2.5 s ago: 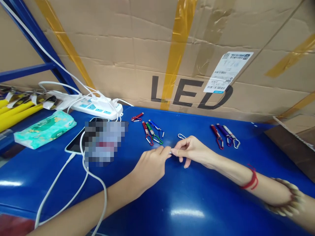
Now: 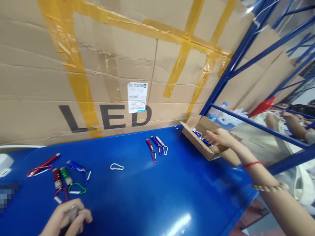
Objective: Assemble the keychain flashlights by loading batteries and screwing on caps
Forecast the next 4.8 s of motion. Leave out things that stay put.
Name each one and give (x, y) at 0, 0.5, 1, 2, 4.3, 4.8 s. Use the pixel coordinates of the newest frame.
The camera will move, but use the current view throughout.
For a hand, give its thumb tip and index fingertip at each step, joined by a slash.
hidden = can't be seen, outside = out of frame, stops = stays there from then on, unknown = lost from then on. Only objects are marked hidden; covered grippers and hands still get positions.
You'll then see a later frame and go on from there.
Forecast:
silver flashlight body: hidden hidden (73, 216) (97, 210) hidden (79, 206)
right hand: (204, 133)/(206, 139) (197, 133)/(196, 132) (198, 128)/(200, 128) (123, 177)/(123, 181) (204, 126)/(203, 130) (82, 190)/(70, 181)

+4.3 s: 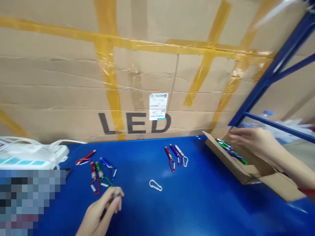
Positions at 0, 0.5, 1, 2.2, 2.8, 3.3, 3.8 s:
silver flashlight body: hidden (101, 201) (96, 204) (102, 211) (102, 215) (100, 197) (97, 198)
small flashlight end cap: hidden (99, 188) (91, 199) (96, 208) (95, 214) (115, 187) (129, 177)
right hand: (228, 138)/(227, 142) (105, 188)/(97, 178) (98, 200)/(98, 197) (95, 217)/(106, 209) outside/(103, 224) (104, 198)/(110, 197) (126, 181)/(122, 181)

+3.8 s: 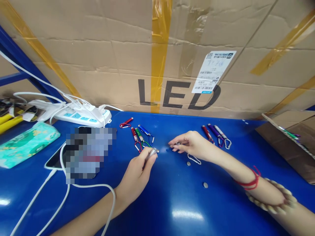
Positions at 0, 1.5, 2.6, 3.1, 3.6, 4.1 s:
silver flashlight body: (152, 153) (156, 155) (165, 170) (170, 178) (167, 173) (168, 174)
small flashlight end cap: (178, 144) (174, 160) stops
button cell battery: (188, 164) (188, 164) (190, 157) (175, 178) hidden hidden
button cell battery: (205, 185) (205, 185) (205, 185) (202, 179) (199, 175) (197, 173)
left hand: (155, 154)/(155, 161) (157, 158)/(161, 157) (166, 170)/(171, 173) (172, 181)/(175, 182) (170, 177)/(173, 178) (170, 177)/(174, 177)
right hand: (173, 147)/(167, 146) (167, 150)/(163, 150) (191, 165)/(186, 165) (186, 182)/(178, 178) (198, 187)/(189, 170) (200, 171)/(192, 171)

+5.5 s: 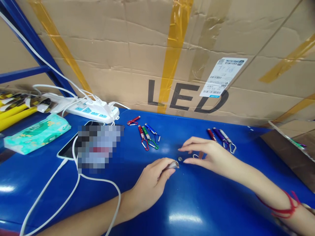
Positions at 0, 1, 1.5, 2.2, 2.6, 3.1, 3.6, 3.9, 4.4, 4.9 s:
silver flashlight body: (173, 165) (171, 162) (172, 164) (175, 172) (170, 161) (166, 156) (170, 165) (169, 165) (167, 162) (168, 159)
small flashlight end cap: (180, 159) (179, 161) (179, 165) (181, 171) (175, 158) (172, 155) (177, 166) (175, 166) (172, 161) (174, 156)
left hand: (171, 166)/(177, 170) (170, 164)/(176, 163) (172, 166)/(180, 168) (172, 171)/(179, 174) (166, 161)/(173, 161) (168, 158)/(175, 156) (171, 165)/(175, 172) (168, 164)/(173, 171) (166, 161)/(172, 165) (168, 160)/(175, 160)
right hand: (185, 161)/(178, 153) (186, 163)/(182, 164) (183, 165)/(183, 170) (182, 178)/(185, 177) (174, 163)/(178, 165) (173, 159)/(174, 154) (181, 161)/(178, 166) (177, 161)/(176, 168) (169, 162)/(172, 163) (173, 159)/(174, 160)

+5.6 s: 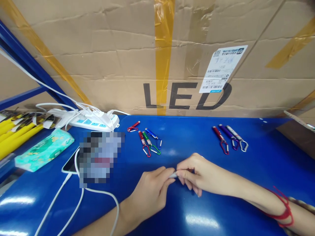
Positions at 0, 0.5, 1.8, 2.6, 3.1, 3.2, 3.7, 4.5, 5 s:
silver flashlight body: (173, 175) (173, 173) (172, 176) (168, 167) (164, 165) (161, 164) (158, 169) (166, 175) (172, 179)
small flashlight end cap: (177, 174) (175, 171) (173, 175) (172, 165) (164, 160) (162, 160) (157, 163) (168, 173) (175, 177)
silver carabiner clip: hidden (206, 161) (206, 161) (206, 161) (197, 162) (194, 163) (172, 174) (177, 183) (180, 173)
left hand: (170, 177)/(176, 182) (170, 174)/(175, 178) (167, 177)/(172, 179) (169, 170)/(173, 171) (166, 162)/(168, 181) (166, 162)/(167, 181) (169, 168)/(164, 174) (171, 175)/(169, 182) (178, 180)/(176, 195)
right hand: (175, 173)/(187, 187) (169, 173)/(183, 185) (168, 174)/(182, 188) (194, 157)/(198, 155) (195, 162)/(191, 164) (188, 165)/(184, 166) (178, 181)/(170, 174) (176, 182)/(179, 189) (182, 177)/(182, 180)

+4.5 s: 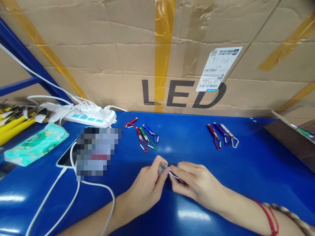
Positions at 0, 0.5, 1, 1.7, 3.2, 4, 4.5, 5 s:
silver flashlight body: (162, 168) (168, 170) (161, 157) (156, 164) (154, 162) (153, 165) (150, 159) (157, 163)
small flashlight end cap: (164, 165) (171, 169) (170, 163) hidden (165, 161) (165, 159) (164, 156) (163, 160)
silver carabiner clip: (173, 174) (176, 164) (177, 165) (167, 165) (170, 163) (168, 159) stops
left hand: (167, 168)/(164, 174) (174, 171)/(172, 185) (165, 154)/(162, 169) (168, 164)/(159, 170) (164, 160)/(160, 167) (167, 164)/(165, 164) (165, 158)/(158, 162) (162, 162)/(164, 165)
right hand: (171, 173)/(174, 180) (177, 169)/(178, 171) (177, 170)/(175, 175) (176, 172)/(169, 165) (172, 169)/(169, 167) (180, 158)/(166, 149) (181, 161)/(168, 151) (184, 161)/(167, 151)

